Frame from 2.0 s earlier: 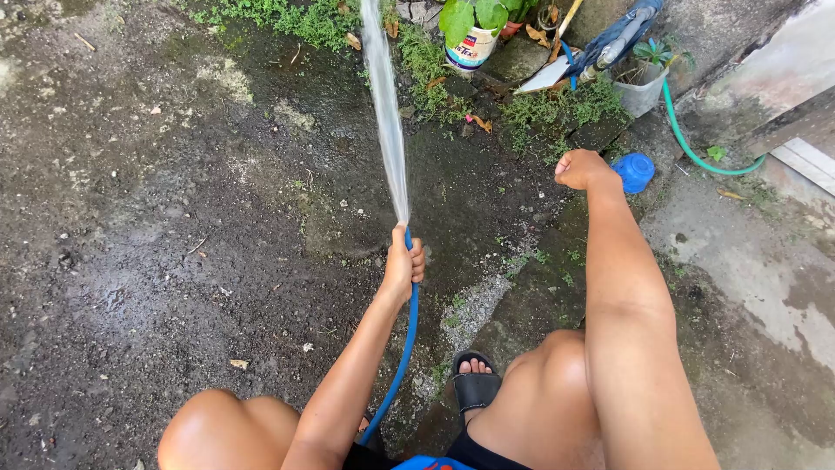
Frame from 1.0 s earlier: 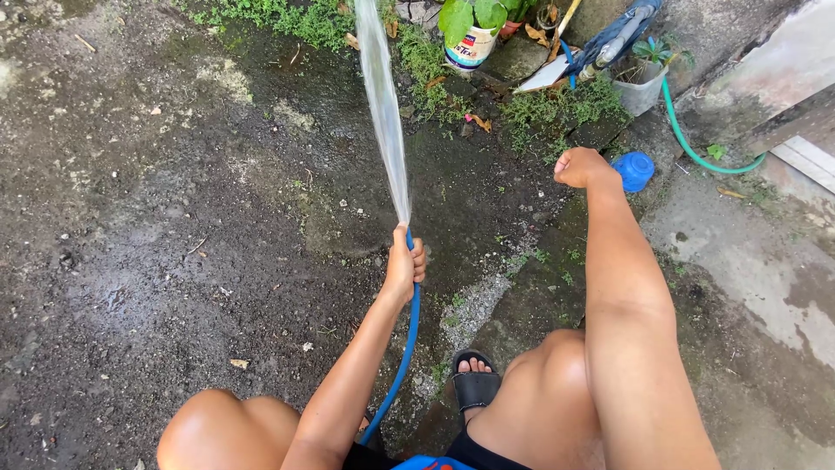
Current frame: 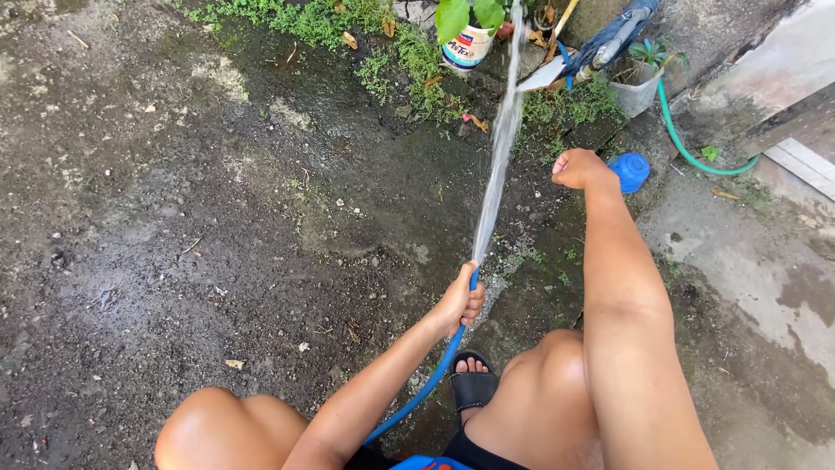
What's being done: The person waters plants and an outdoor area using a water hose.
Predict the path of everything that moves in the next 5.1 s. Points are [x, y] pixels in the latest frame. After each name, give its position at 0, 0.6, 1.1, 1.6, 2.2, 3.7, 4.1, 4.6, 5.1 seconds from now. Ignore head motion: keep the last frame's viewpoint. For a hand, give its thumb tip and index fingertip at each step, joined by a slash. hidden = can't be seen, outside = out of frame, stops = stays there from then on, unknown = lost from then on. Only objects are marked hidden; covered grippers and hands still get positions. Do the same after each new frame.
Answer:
blue water hose: [449, 355] [449, 358] [446, 353] [446, 350] [444, 348] [429, 339] [417, 333] stops
left hand: [472, 261]/[465, 296] [478, 265]/[469, 299] [470, 262]/[463, 295] [467, 259]/[460, 293] [466, 256]/[459, 289] [440, 239]/[437, 273] [418, 229]/[418, 264] stops
right hand: [555, 181]/[558, 173] [550, 176]/[553, 170] [526, 155]/[525, 151] [519, 168]/[519, 163] [514, 171]/[514, 169] [506, 167]/[507, 164] [505, 170]/[504, 164] [506, 173]/[505, 167] [499, 173]/[509, 166]

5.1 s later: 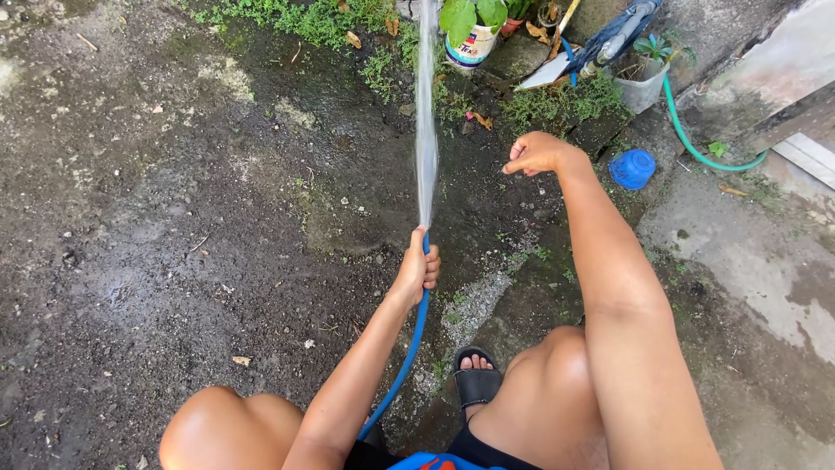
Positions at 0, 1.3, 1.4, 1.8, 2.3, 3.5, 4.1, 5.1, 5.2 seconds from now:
left hand: [419, 226]/[421, 260] [447, 241]/[445, 274] [446, 240]/[444, 274] [441, 238]/[440, 271] [418, 226]/[420, 259] [415, 225]/[419, 258] stops
right hand: [505, 170]/[515, 163] [498, 123]/[498, 143] [493, 126]/[493, 144] [470, 126]/[476, 147] [491, 114]/[497, 142] [530, 176]/[529, 164] stops

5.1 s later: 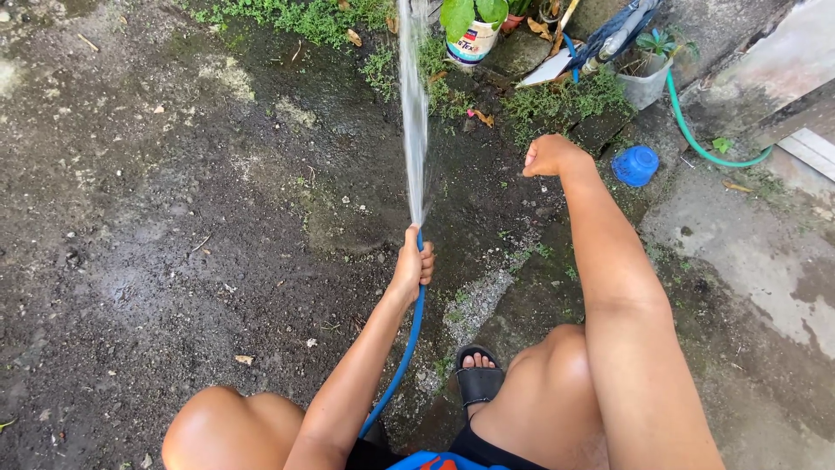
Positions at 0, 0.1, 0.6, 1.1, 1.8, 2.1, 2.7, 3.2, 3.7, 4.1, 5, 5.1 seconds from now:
blue water hose: [416, 329] [416, 329] [414, 328] [412, 325] [413, 325] [413, 325] [414, 326] [422, 335] [432, 341] stops
left hand: [412, 224]/[417, 257] [412, 224]/[417, 257] [408, 223]/[412, 255] [404, 221]/[410, 254] [400, 221]/[408, 253] [400, 220]/[408, 252] [401, 221]/[407, 253] [425, 232]/[428, 264] [447, 245]/[446, 278] stops
right hand: [529, 177]/[529, 165] [529, 178]/[530, 166] [530, 178]/[531, 167] [529, 177]/[531, 166] [530, 177]/[530, 166] [529, 177]/[530, 165] [529, 177]/[529, 166] [527, 175]/[528, 167] [513, 114]/[509, 134] [492, 100]/[486, 125] [469, 115]/[475, 145] [474, 116]/[483, 145]

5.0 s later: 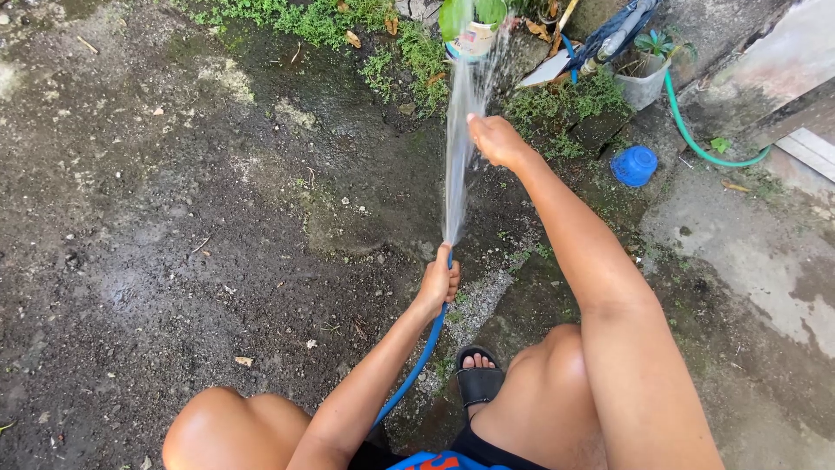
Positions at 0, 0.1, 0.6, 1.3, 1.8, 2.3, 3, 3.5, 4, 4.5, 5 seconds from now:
left hand: [444, 242]/[444, 275] [443, 241]/[444, 274] [439, 239]/[439, 271] [441, 239]/[440, 271] [450, 243]/[445, 276] [442, 238]/[440, 271] [419, 227]/[424, 260] [418, 228]/[424, 260] [414, 227]/[420, 257] [409, 227]/[419, 258] [407, 227]/[417, 257]
right hand: [470, 114]/[476, 144] [474, 115]/[483, 144] [496, 149]/[496, 141] [524, 184]/[520, 176] [503, 144]/[505, 151] [480, 139]/[491, 154] [505, 147]/[517, 158] stops

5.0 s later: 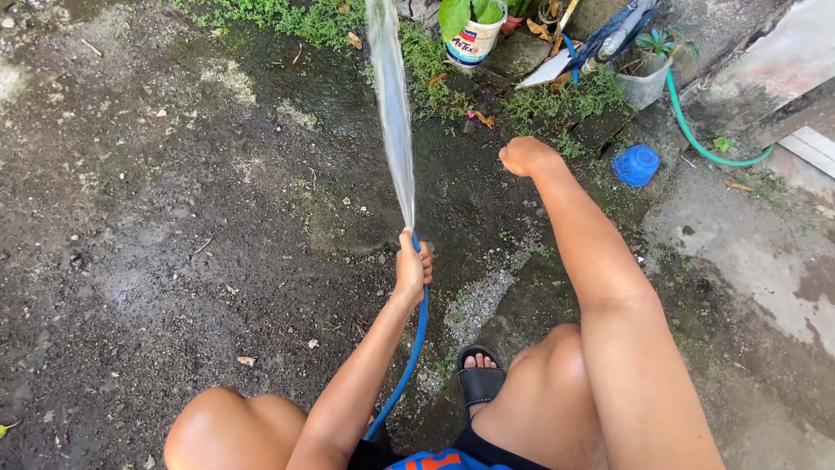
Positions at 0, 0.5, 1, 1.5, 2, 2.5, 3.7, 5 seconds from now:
left hand: [405, 228]/[416, 258] [400, 228]/[415, 258] [400, 228]/[413, 259] [400, 228]/[414, 259] [426, 233]/[430, 265] [436, 235]/[438, 266] [428, 235]/[434, 266] [459, 235]/[453, 266]
right hand: [503, 151]/[515, 160] [503, 151]/[515, 162] [503, 152]/[515, 162] [502, 151]/[514, 161] [499, 149]/[512, 160] [475, 120]/[474, 137] [523, 183]/[525, 169] [552, 189]/[552, 178]

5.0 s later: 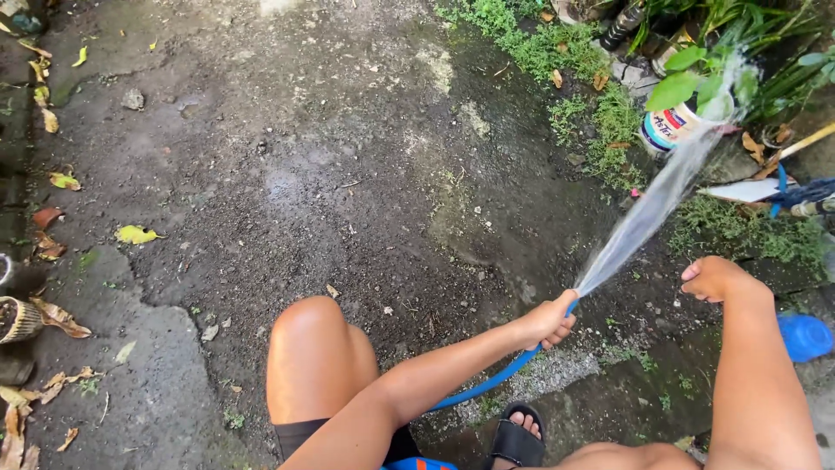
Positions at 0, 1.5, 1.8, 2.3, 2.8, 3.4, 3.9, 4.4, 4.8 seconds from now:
left hand: [576, 292]/[557, 319] [541, 275]/[540, 310] [538, 275]/[538, 310] [533, 275]/[532, 309] [526, 274]/[524, 308] [540, 283]/[532, 314] [543, 283]/[534, 316] [537, 281]/[531, 313] [524, 277]/[525, 309]
right hand: [684, 292]/[688, 281] [663, 276]/[665, 267] [662, 277]/[663, 268] [662, 280]/[662, 272] [658, 281]/[654, 268] stops

